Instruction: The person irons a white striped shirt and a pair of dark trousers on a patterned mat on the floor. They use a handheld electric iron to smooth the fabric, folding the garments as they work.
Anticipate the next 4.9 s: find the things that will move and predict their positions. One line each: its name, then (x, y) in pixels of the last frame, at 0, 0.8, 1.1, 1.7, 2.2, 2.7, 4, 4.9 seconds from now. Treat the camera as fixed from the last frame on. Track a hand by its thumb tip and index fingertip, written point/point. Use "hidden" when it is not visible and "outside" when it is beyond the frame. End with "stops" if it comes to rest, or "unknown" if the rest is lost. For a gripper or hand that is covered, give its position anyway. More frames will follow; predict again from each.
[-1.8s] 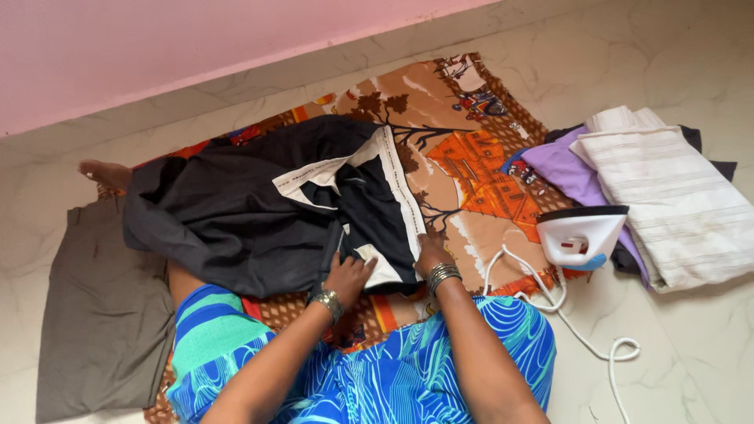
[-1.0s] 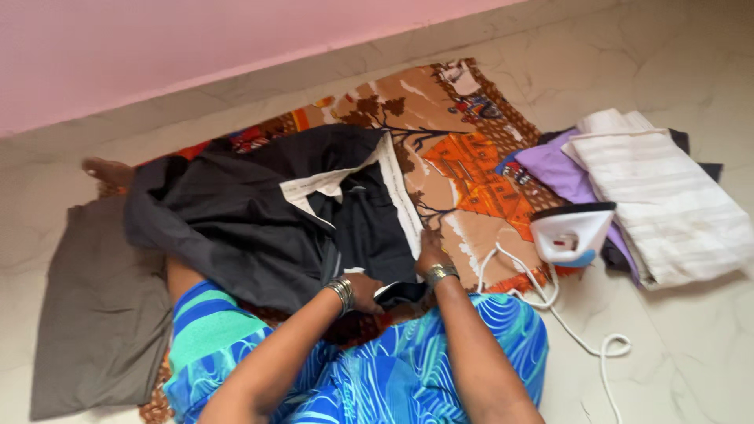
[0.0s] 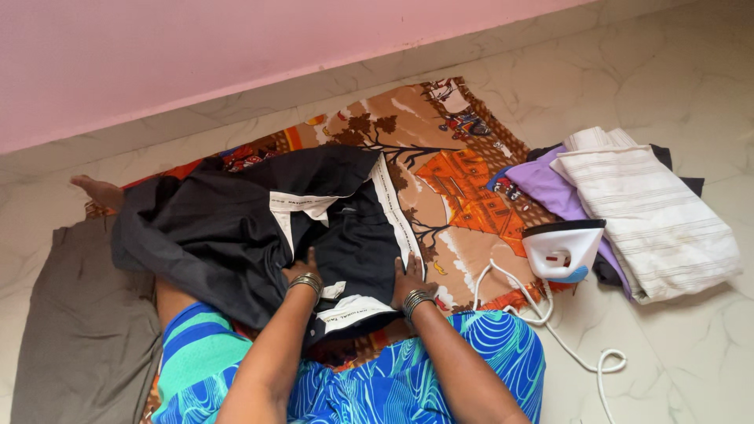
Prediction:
dark trousers: (269, 238) (273, 244) (273, 243) (273, 239) (273, 239) (273, 239) (273, 239) (288, 241)
white and blue electric iron: (563, 250) (563, 250) (563, 250) (520, 205) (409, 255) (397, 210) (413, 255) (404, 243)
left hand: (319, 279)/(316, 253) (417, 339)/(425, 325) (360, 351)/(369, 339) (342, 370)/(345, 336) (350, 343)/(354, 322) (349, 338)/(353, 315) (337, 342)/(339, 309) (361, 337)/(370, 327)
right hand: (398, 305)/(399, 256) (496, 261)/(505, 250) (551, 280)/(574, 269) (513, 226)/(530, 214) (407, 245)/(419, 217) (395, 200)/(405, 175) (410, 239)/(420, 213) (403, 234)/(414, 208)

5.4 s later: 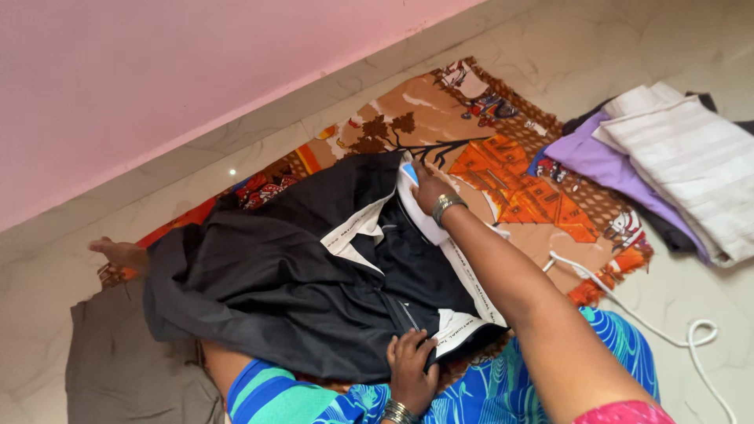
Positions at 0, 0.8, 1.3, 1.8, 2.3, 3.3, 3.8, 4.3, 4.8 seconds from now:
white and blue electric iron: (418, 199) (457, 255) (475, 297) (443, 246) (415, 192) (465, 297) (436, 239) (450, 269) (470, 291)
left hand: (433, 366)/(433, 342) (421, 395)/(401, 342) (413, 376)/(415, 356) (414, 369)/(412, 352) (414, 369)/(412, 345) (430, 378)/(423, 346) (424, 363)/(418, 334) (425, 384)/(405, 353) (433, 414)/(427, 397)
right hand: (410, 186)/(413, 157) (450, 242)/(460, 212) (468, 292)/(478, 253) (438, 241)/(444, 205) (411, 183)/(416, 153) (463, 293)/(467, 257) (432, 232)/(435, 199) (450, 266)/(454, 232) (469, 290)/(476, 252)

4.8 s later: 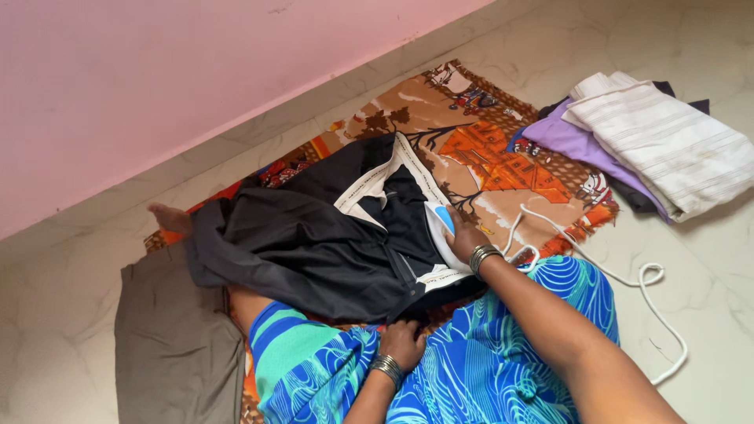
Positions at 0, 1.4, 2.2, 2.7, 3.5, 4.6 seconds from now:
dark trousers: (333, 237) (321, 253) (326, 238) (328, 247) stops
white and blue electric iron: (449, 237) (528, 140) (523, 142) (529, 150) (524, 146) (440, 228)
left hand: (423, 336)/(418, 325) (346, 204)/(336, 210) (413, 276)/(410, 256) (409, 287)/(411, 270) (411, 193)/(402, 167) (441, 307)/(439, 279)
right hand: (448, 236)/(452, 204) (514, 162)/(540, 142) (510, 165)/(530, 144) (516, 169)/(536, 147) (516, 166)/(530, 146) (447, 243)/(443, 201)

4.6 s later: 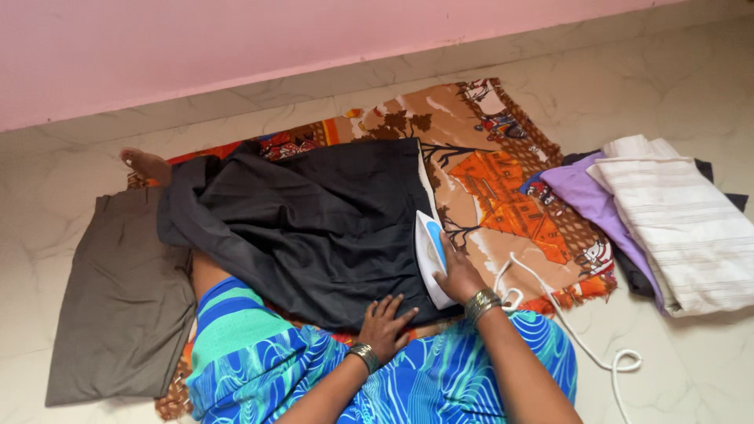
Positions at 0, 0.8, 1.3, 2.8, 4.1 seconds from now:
white and blue electric iron: (435, 258) (417, 202) (418, 184) (407, 187) (469, 243)
right hand: (437, 275)/(446, 232) (424, 202)/(419, 174) (425, 180)/(425, 153) (414, 188)/(401, 160) (481, 241)/(477, 211)

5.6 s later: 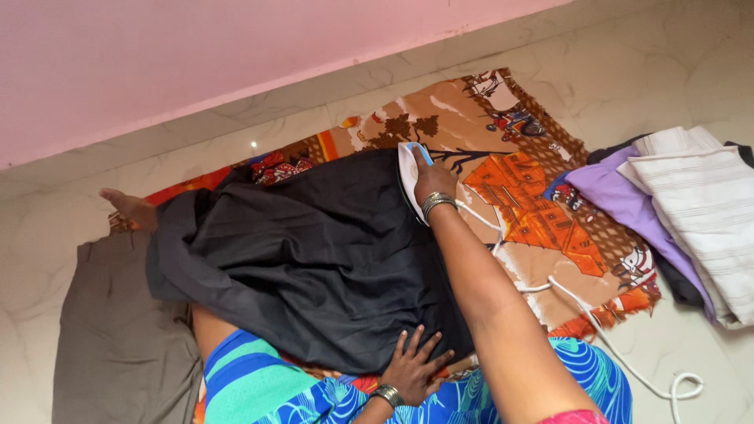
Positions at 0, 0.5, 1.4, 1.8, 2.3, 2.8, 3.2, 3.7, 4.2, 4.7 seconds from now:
dark trousers: (316, 260) (316, 260) (316, 260) (316, 260) (316, 260) (316, 260) (316, 260) (316, 260) (339, 256) (336, 255)
white and blue electric iron: (417, 180) (442, 224) (453, 252) (446, 240) (501, 303) (602, 221) (607, 217) (601, 252) stops
left hand: (442, 382)/(451, 351) (439, 383)/(447, 351) (444, 381)/(451, 349) (444, 379)/(449, 344) (448, 377)/(455, 346) (444, 378)/(453, 349) (447, 374)/(457, 344) (445, 376)/(456, 351) (423, 363)/(425, 349) (309, 325)/(268, 323)
right hand: (429, 175)/(417, 146) (458, 212)/(448, 184) (469, 249)/(461, 218) (460, 235)/(452, 204) (521, 296)/(508, 259) (579, 238)/(609, 226) (581, 236)/(600, 229) (603, 267)/(604, 259) (475, 322)/(490, 298) (462, 318)/(493, 314)

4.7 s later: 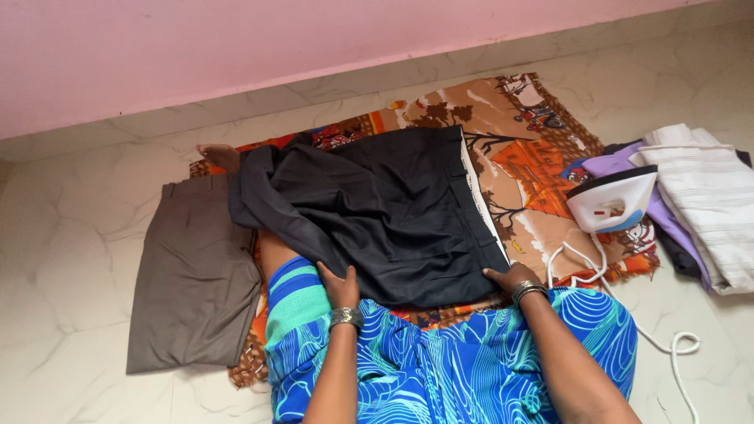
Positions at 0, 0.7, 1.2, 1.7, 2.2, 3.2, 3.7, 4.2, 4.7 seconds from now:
dark trousers: (375, 216) (383, 202) (363, 154) (369, 166) (362, 47) (411, 213) (400, 213) (395, 214) (395, 207)
left hand: (351, 267)/(316, 263) (300, 218)/(305, 214) (133, 119)/(146, 122) (94, 104)/(117, 104) (33, 97)/(67, 103) (274, 215)/(263, 208) (290, 190)/(270, 182) (273, 184)/(252, 174) (152, 134)/(116, 130)
right hand: (484, 272)/(511, 274) (536, 226)/(541, 234) (594, 96)/(577, 111) (606, 21)/(608, 49) outside (439, 294)/(434, 283) (335, 295)/(314, 269) (348, 300)/(332, 289) (358, 332)/(338, 319)

